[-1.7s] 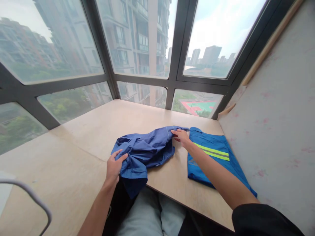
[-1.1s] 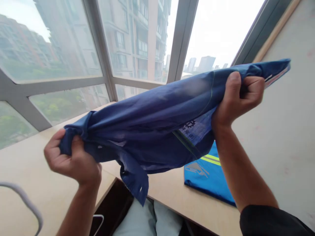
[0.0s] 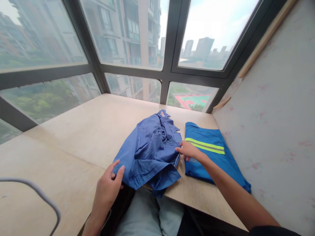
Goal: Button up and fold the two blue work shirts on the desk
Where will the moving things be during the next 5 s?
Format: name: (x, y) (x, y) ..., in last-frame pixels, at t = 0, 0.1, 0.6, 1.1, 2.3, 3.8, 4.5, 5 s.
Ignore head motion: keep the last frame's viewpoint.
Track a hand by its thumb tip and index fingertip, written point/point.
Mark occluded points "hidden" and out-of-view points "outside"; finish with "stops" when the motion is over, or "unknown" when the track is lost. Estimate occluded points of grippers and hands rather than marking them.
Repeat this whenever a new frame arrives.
periwinkle blue button-up work shirt: (152, 152) (150, 152) (161, 142) (185, 160) (172, 161) (150, 154) (147, 159) (147, 159)
left hand: (124, 166)/(120, 162) (121, 167)/(119, 167) (121, 166)/(119, 172) (134, 144)/(134, 147) (139, 117)/(139, 115) unknown
right hand: (174, 150)/(178, 146) (172, 154)/(175, 149) (197, 118)/(199, 119) (248, 139)/(243, 140) (207, 134)/(204, 130) (183, 108)/(183, 107) (174, 158)/(175, 146) (171, 153)/(172, 153)

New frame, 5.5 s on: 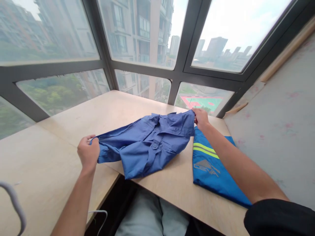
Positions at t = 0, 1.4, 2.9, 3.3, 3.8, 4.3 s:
periwinkle blue button-up work shirt: (148, 143) (161, 145) (157, 162) (158, 164) (155, 160) (152, 152)
left hand: (98, 137)/(96, 135) (133, 159)/(131, 149) (109, 200)/(104, 182) (127, 175)/(128, 170) (136, 134)/(127, 132) (125, 113)/(120, 110)
right hand: (190, 107)/(193, 111) (193, 140)/(195, 144) (168, 167)/(166, 163) (176, 155)/(173, 150) (173, 146)/(176, 137) (164, 139)/(170, 131)

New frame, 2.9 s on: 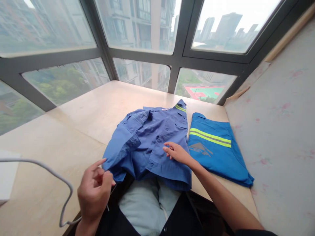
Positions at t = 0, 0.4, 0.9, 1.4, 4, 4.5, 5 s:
periwinkle blue button-up work shirt: (153, 143) (154, 145) (153, 144) (150, 137) stops
left hand: (110, 169)/(105, 157) (125, 152)/(126, 150) (135, 121)/(126, 119) (123, 101)/(119, 99) unknown
right hand: (163, 148)/(162, 146) (171, 138)/(169, 134) (170, 132)/(173, 124) (162, 126)/(168, 118) (164, 130)/(157, 127) (166, 127)/(160, 122) (167, 126)/(163, 121)

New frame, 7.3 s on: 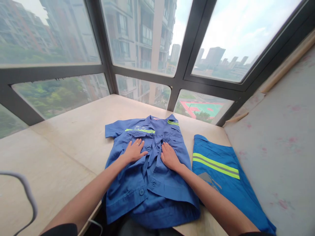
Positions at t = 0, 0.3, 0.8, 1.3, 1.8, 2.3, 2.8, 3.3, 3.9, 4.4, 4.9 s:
periwinkle blue button-up work shirt: (150, 165) (147, 168) (147, 166) (142, 166) (143, 168) (143, 168) (145, 168) (148, 168) (148, 167) (150, 165) (151, 161)
left hand: (146, 152)/(145, 143) (155, 146)/(153, 139) (157, 149)/(155, 141) (152, 136)/(153, 143) (149, 139)/(152, 141) (151, 140)/(151, 140) (161, 146)/(157, 142) (162, 149)/(158, 141) unknown
right hand: (162, 154)/(161, 145) (156, 157)/(153, 151) (178, 139)/(176, 136) (149, 149)/(147, 144) (166, 141)/(166, 145) (166, 141)/(168, 143) (188, 125)/(189, 126) unknown

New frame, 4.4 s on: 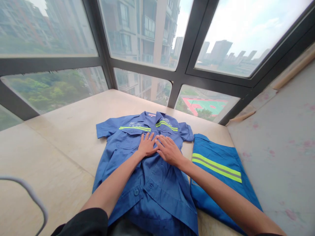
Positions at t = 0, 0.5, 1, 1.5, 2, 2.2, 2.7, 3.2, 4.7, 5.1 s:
periwinkle blue button-up work shirt: (147, 164) (148, 160) (148, 154) (144, 154) (144, 155) (144, 155) (141, 157) (136, 160) (139, 161) (139, 163)
left hand: (159, 146)/(158, 136) (159, 141)/(157, 133) (157, 133)/(156, 132) (154, 158)/(155, 150) (132, 184)/(135, 174) (131, 190)/(135, 178) (85, 218)/(80, 207) (53, 205)/(50, 195) (124, 217)/(129, 207) (131, 218)/(135, 208)
right hand: (159, 151)/(155, 141) (159, 151)/(160, 141) (159, 147)/(160, 138) (160, 147)/(160, 139) (145, 183)/(144, 172) (153, 190)/(149, 182) (158, 191)/(151, 182) (158, 191)/(152, 182) (154, 177)/(152, 179) (161, 195)/(156, 193)

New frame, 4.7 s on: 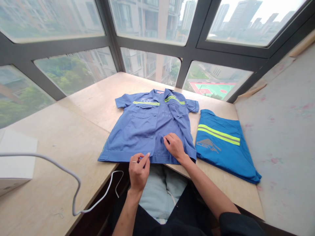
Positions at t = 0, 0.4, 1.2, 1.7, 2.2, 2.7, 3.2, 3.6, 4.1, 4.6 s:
left hand: (147, 157)/(150, 153) (151, 160)/(153, 156) (152, 156)/(147, 154) (154, 157)/(151, 152) (156, 154)/(156, 149) (157, 154)/(157, 151) (157, 154)/(156, 152) (157, 155)/(157, 153) (155, 152)/(156, 151) (158, 154)/(155, 151)
right hand: (165, 138)/(164, 141) (173, 144)/(169, 143) (167, 149)/(164, 150) (167, 148)/(165, 150) (162, 150)/(160, 148) (161, 151)/(159, 152) (161, 152)/(159, 153) (161, 153)/(159, 153) stops

